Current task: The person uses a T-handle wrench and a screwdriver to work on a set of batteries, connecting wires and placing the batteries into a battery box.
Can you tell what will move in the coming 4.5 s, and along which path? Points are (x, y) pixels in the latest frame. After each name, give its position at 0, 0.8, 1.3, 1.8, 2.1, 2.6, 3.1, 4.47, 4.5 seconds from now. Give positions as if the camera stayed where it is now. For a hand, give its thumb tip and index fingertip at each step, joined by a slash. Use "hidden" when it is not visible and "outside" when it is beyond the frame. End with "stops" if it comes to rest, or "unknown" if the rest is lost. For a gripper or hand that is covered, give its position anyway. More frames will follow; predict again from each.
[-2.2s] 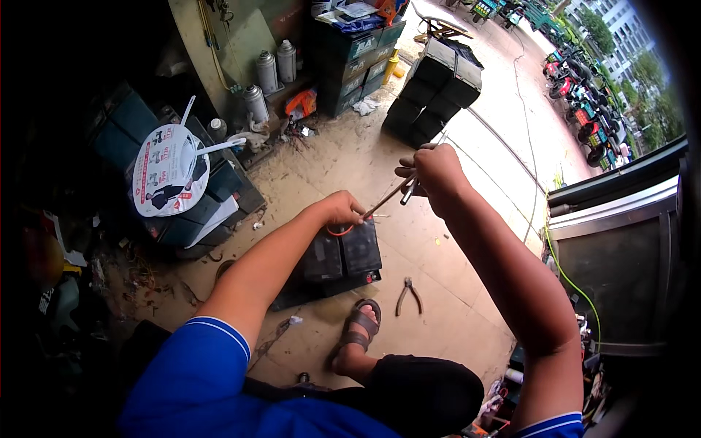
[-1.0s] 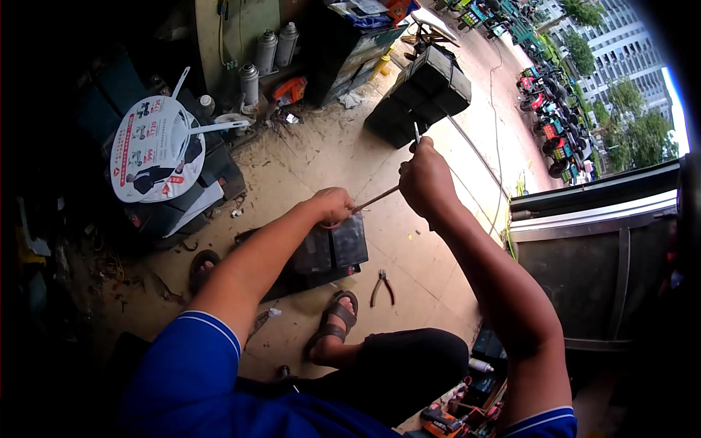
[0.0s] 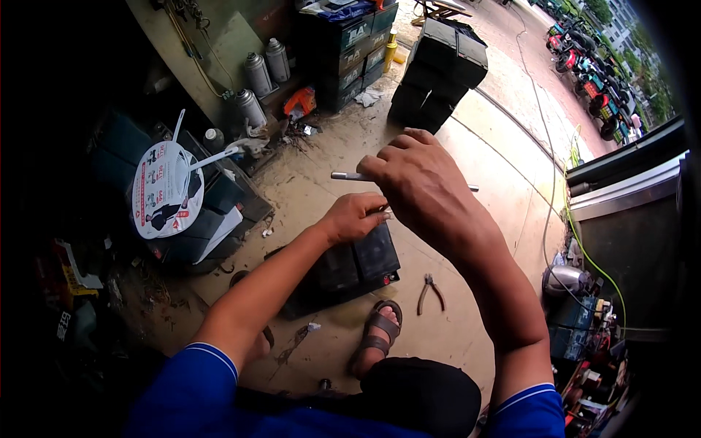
metal T-handle wrench: (359, 177) (390, 182) (403, 189) (407, 200) (399, 205) (400, 196) (400, 193) hidden hidden
short red wire: (356, 237) (362, 238) (340, 228) (336, 229) (352, 234) (327, 206) (324, 209) (167, 392) (169, 392)
left hand: (383, 217)/(390, 205) (346, 197)/(352, 185) (331, 190)/(340, 176) (325, 191)/(332, 184) (355, 199)/(356, 182) (384, 209)/(381, 202) (382, 216)/(374, 208) (127, 303)/(139, 299) (133, 308)/(144, 306)
right hand: (383, 184)/(372, 173) (378, 199)/(375, 178) (383, 206)/(378, 191) (383, 209)/(377, 196) (382, 210)/(373, 185) (382, 208)/(376, 187) (384, 201)/(379, 191) outside/(124, 385) outside/(132, 380)

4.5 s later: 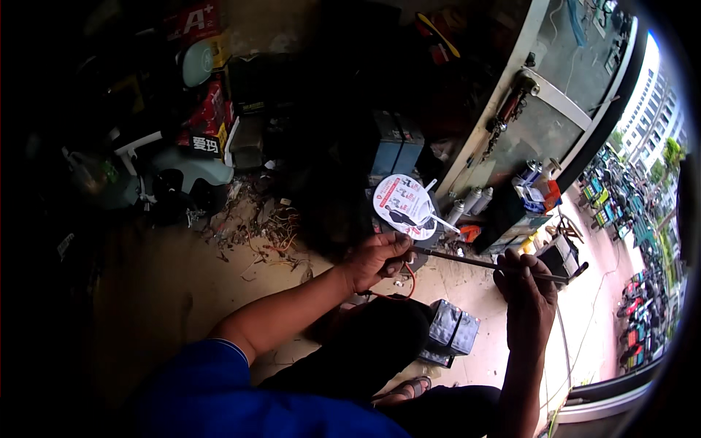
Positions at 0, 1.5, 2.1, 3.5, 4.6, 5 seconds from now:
metal T-handle wrench: (487, 265) (548, 345) (451, 406) (446, 411) stops
left hand: (408, 238)/(413, 244) (357, 211)/(360, 197) (440, 319)/(424, 322) (439, 307)/(432, 318) stops
right hand: (530, 269)/(525, 255) (569, 334)/(569, 327) (445, 412)/(442, 411) (467, 352)/(454, 349) stops

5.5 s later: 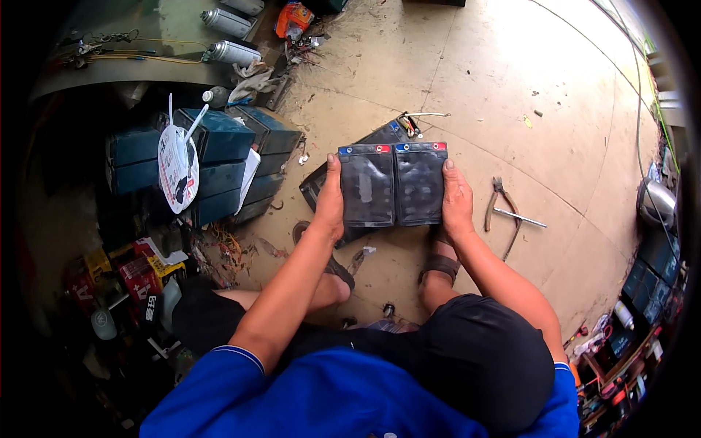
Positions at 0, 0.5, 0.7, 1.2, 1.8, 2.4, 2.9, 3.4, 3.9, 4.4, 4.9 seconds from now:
left hand: (330, 154)/(368, 163) (332, 152)/(374, 160) (333, 153)/(373, 161) (331, 153)/(370, 163) (326, 160)/(358, 161) (339, 209)/(340, 193) (351, 217)/(350, 200) (367, 215)/(351, 191) (351, 214)/(353, 197) (345, 188)/(360, 180) (349, 164)/(372, 168)
right hand: (448, 163)/(433, 160) (453, 163)/(433, 164) (454, 163)/(433, 166) (449, 164)/(431, 163) (453, 145)/(451, 139) (453, 263)/(457, 260) (438, 258)/(449, 266) (438, 258)/(449, 268) (439, 258)/(448, 265) (446, 259)/(458, 264) (438, 165)/(441, 155)

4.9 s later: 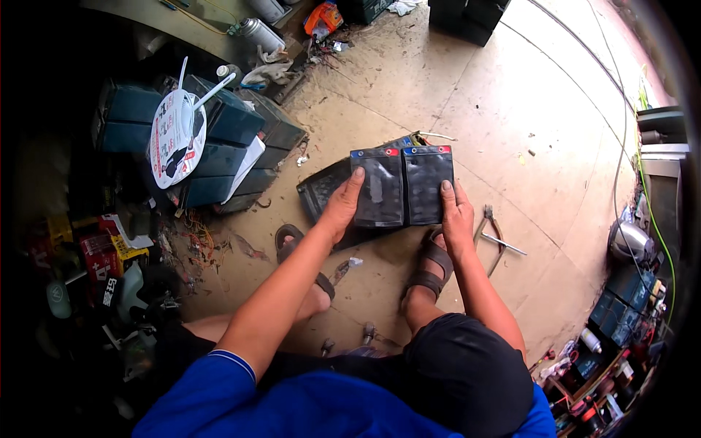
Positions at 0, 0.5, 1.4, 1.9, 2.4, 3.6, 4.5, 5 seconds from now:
pair of black batteries: (402, 187) (402, 189) (405, 188) (405, 189) (403, 186) (416, 148) (429, 56) (442, 47)
right hand: (444, 184)/(443, 176) (447, 187)/(445, 178) (448, 187)/(446, 177) (449, 186)/(445, 176) (446, 186)/(447, 177) (452, 153)/(442, 151) (462, 54)/(455, 58) (483, 104)/(479, 103)

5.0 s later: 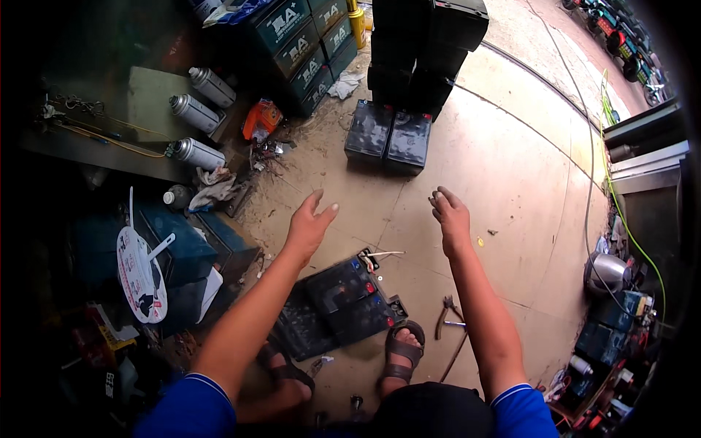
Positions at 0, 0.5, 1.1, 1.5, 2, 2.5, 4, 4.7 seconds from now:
pair of black batteries: (349, 301) (353, 298) (352, 298) (353, 297) (353, 296) (339, 286) stops
black plastic battery box tray: (307, 326) (307, 326) (307, 326) (307, 326) (313, 332) (335, 337) stops
left hand: (336, 203)/(323, 191) (324, 297)/(312, 288) (328, 306)/(334, 301) (330, 313)/(331, 301) (315, 280)/(308, 266) (317, 309)/(292, 294) (332, 310)/(297, 272) (333, 310)/(292, 272)
right hand: (439, 197)/(436, 192) (404, 308)/(407, 293) (393, 322)/(398, 305) (397, 319)/(401, 304) (387, 309)/(388, 318) (376, 292)/(384, 268) (356, 321)/(380, 291) (355, 320)/(377, 292)

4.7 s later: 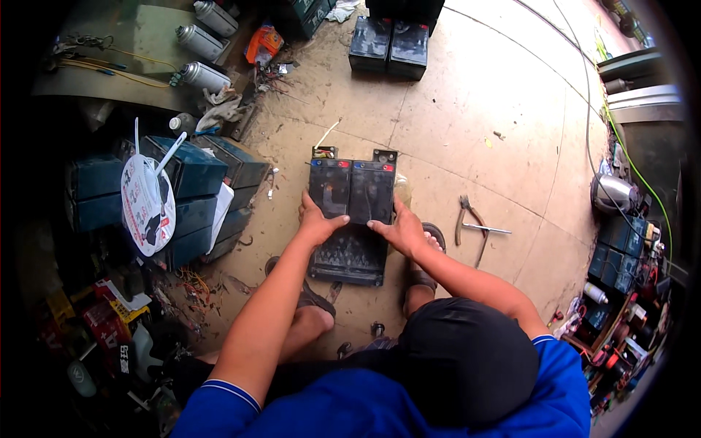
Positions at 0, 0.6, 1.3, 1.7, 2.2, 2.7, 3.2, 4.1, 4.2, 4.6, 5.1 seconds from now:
left hand: (347, 220)/(301, 189) (346, 219)/(302, 188) (346, 220)/(305, 189) (345, 221)/(305, 189) (322, 213)/(313, 193) (313, 212)/(311, 201) (313, 213)/(312, 201) (332, 219)/(324, 169) (331, 219)/(339, 166) (331, 219)/(354, 161) (337, 220)/(349, 191)
right hand: (371, 224)/(391, 195) (381, 213)/(387, 199) (384, 215)/(386, 199) (384, 214)/(387, 199) (386, 215)/(387, 198) (386, 214)/(388, 195) (387, 215)/(388, 196) (389, 219)/(396, 173) (383, 221)/(380, 169) (383, 222)/(370, 162) (376, 219)/(362, 192)

